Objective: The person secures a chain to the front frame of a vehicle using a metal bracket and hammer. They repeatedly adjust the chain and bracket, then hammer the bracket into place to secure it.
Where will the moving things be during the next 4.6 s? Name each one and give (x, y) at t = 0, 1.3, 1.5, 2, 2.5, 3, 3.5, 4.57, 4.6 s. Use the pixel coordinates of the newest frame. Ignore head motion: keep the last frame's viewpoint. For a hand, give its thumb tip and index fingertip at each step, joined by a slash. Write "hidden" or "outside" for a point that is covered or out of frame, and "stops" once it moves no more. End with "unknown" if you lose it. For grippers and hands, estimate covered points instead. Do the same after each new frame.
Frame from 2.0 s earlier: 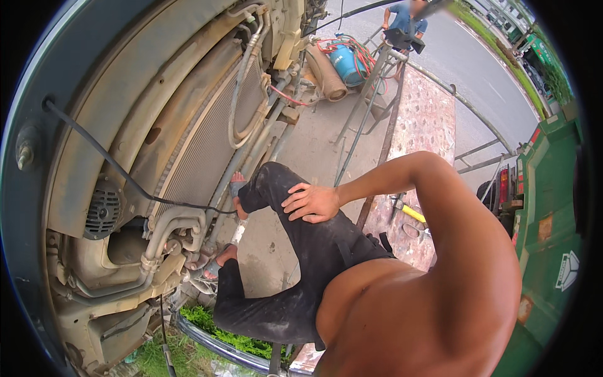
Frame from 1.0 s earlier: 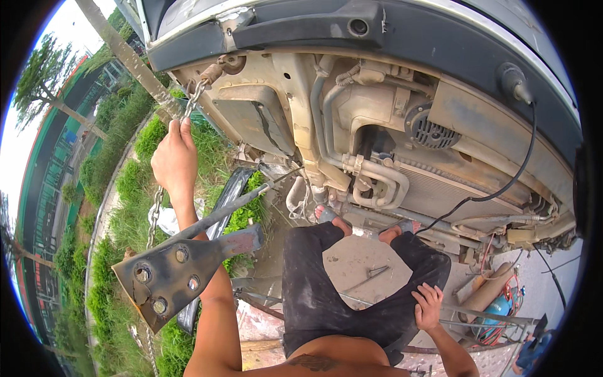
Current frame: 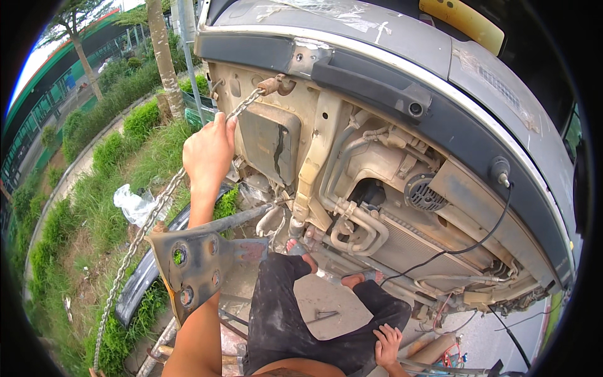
thin black trim strip: hidden hidden hidden hidden (303, 40) (341, 40) (326, 36) (400, 56) (409, 58)
left hand: (233, 120)/(220, 126) (240, 78)/(233, 74) (283, 32)/(285, 26) (287, 42)/(291, 31) (295, 45)/(292, 36) (351, 21)/(346, 22) (329, 20)/(321, 18) outside outside

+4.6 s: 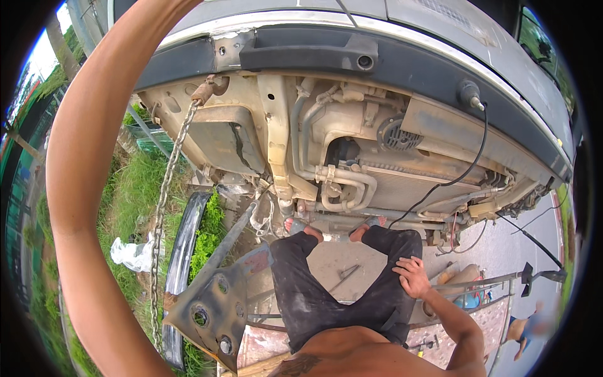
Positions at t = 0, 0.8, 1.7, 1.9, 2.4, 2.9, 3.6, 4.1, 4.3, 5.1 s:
thin black trim strip: (346, 12) (373, 9) (389, 190) hidden hidden hidden hidden hidden hidden hidden
small black plastic trim fragment: hidden hidden hidden hidden hidden (234, 53) (234, 50) (238, 52) (237, 57) (243, 80)
left hand: outside outside (218, 51)/(223, 36) (220, 49)/(217, 42) (222, 43)/(216, 37) (223, 43)/(218, 39) (225, 46)/(220, 40) (230, 53)/(221, 48) (234, 51)/(223, 47) (230, 83)/(221, 60)
right hand: (402, 278)/(396, 270) (394, 26)/(399, 30) (387, 169)/(391, 163) (372, 135)/(377, 121) (328, 38)/(338, 36) (315, 38)/(326, 39) (320, 30)/(332, 36) (321, 27)/(328, 30) stops

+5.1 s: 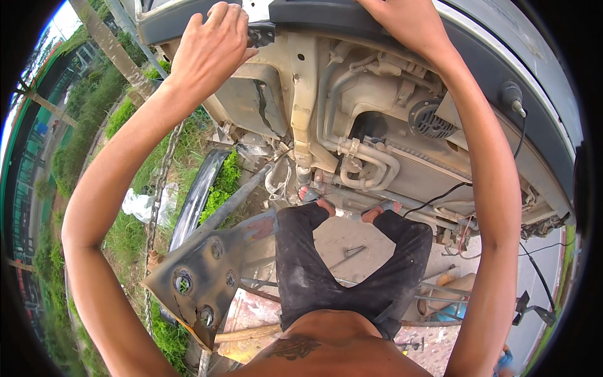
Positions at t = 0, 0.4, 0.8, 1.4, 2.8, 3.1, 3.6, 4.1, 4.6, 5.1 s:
small black plastic trim fragment: (261, 35) (270, 28) (262, 35) (276, 28) (254, 38) (256, 138) hidden hidden hidden hidden
left hand: (247, 37)/(238, 14) (252, 36)/(256, 30) (253, 76)/(252, 68) (260, 39)/(262, 33) (240, 76)/(216, 39) (243, 66)/(220, 32) (248, 29)/(248, 27) (250, 26)/(244, 23) (267, 16)/(267, 35) (262, 25)/(272, 33)
right hand: outside outside outside outside (276, 27)/(269, 36) (264, 123)/(262, 131) (309, 140)/(308, 138) (334, 152)/(330, 148) outside outside

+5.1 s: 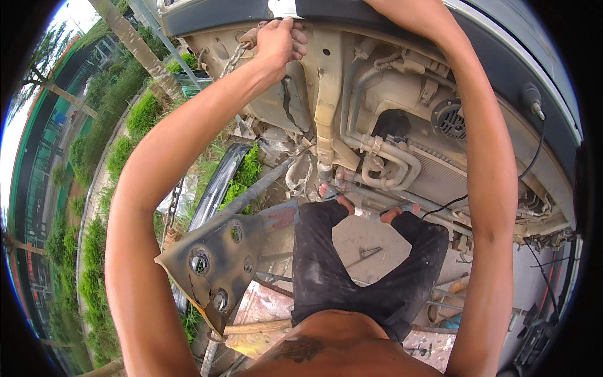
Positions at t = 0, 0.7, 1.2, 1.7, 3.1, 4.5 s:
large black plastic trim piece: (247, 10) (256, 16) (272, 27) (245, 17) (253, 9) (221, 23)
left hand: (287, 20)/(296, 29) (283, 20)/(291, 25) (279, 24)/(283, 35) (268, 15)/(268, 23) (248, 15)/(235, 13) (218, 32)/(215, 46)

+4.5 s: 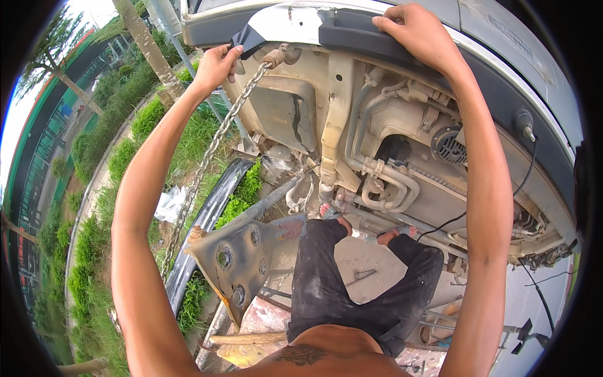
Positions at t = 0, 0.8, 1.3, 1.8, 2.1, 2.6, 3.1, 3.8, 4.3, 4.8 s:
large black plastic trim piece: (247, 41) (249, 69) (184, 86) hidden hidden hidden hidden hidden hidden hidden
black plastic trim piece: (217, 29) (217, 29) (217, 29) (217, 29) (217, 29) (217, 29) (234, 27) (228, 30) (214, 32) (223, 39)
left hand: (239, 48)/(235, 62) (243, 57)/(239, 61) (174, 74)/(162, 81) (121, 113)/(120, 108) (265, 3)/outside (272, 1)/outside outside/(268, 2) (266, 3)/(250, 15) (194, 35)/(194, 39) (240, 11)/(228, 23)
right hand: (379, 23)/(389, 26) (377, 27)/(385, 26) (372, 25)/(380, 24) (371, 25)/(381, 37) (373, 27)/(381, 32) (368, 27)/(378, 27) (372, 26)/(383, 33) (372, 24)/(385, 34) (373, 24)/(387, 33) (370, 23)/(382, 30)

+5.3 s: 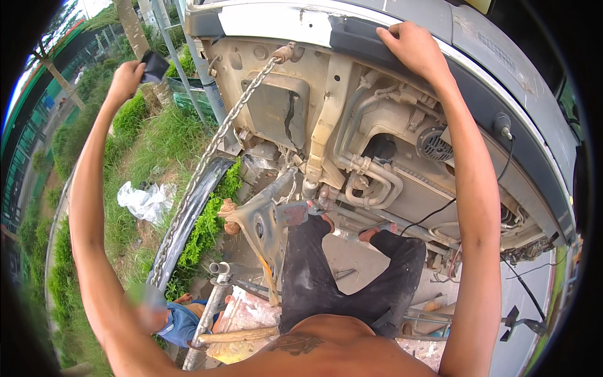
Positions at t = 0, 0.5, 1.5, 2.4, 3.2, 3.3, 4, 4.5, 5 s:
black plastic trim piece: (154, 66) (76, 186) hidden hidden hidden hidden hidden hidden hidden
left hand: (115, 96)/(109, 101) (69, 164)/(73, 166) (313, 254)/(276, 248) (348, 281)/(343, 277) (344, 276)/(339, 272) stops
right hand: (379, 30)/(389, 35) (372, 26)/(384, 38) (373, 35)/(373, 41) (372, 29)/(383, 47) (367, 31)/(379, 47) stops

